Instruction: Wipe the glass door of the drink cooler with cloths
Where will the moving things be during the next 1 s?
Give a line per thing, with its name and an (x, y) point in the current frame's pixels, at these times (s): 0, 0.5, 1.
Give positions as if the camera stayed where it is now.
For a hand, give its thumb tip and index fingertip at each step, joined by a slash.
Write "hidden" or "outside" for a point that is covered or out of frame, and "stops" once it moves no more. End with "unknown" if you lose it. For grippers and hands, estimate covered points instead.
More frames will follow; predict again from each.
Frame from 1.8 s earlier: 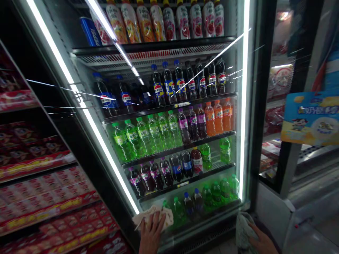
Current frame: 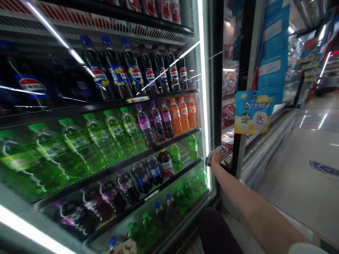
gray cloth: (217, 155) (192, 169) (171, 217)
right hand: (207, 144)/(209, 141) (186, 169)/(190, 160) (175, 226)/(175, 227)

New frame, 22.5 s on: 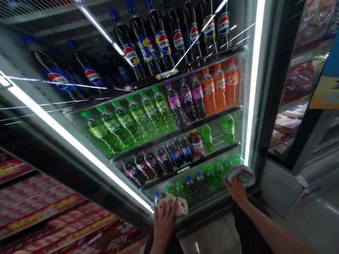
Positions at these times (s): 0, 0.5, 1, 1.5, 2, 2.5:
cream cloth: (172, 206) (94, 176) (163, 164) (179, 202) (161, 169) (151, 133)
left hand: (177, 215)/(175, 202) (110, 175)/(76, 178) (176, 173)/(164, 161) (182, 209)/(186, 200) (167, 177)/(159, 165) (171, 140)/(147, 128)

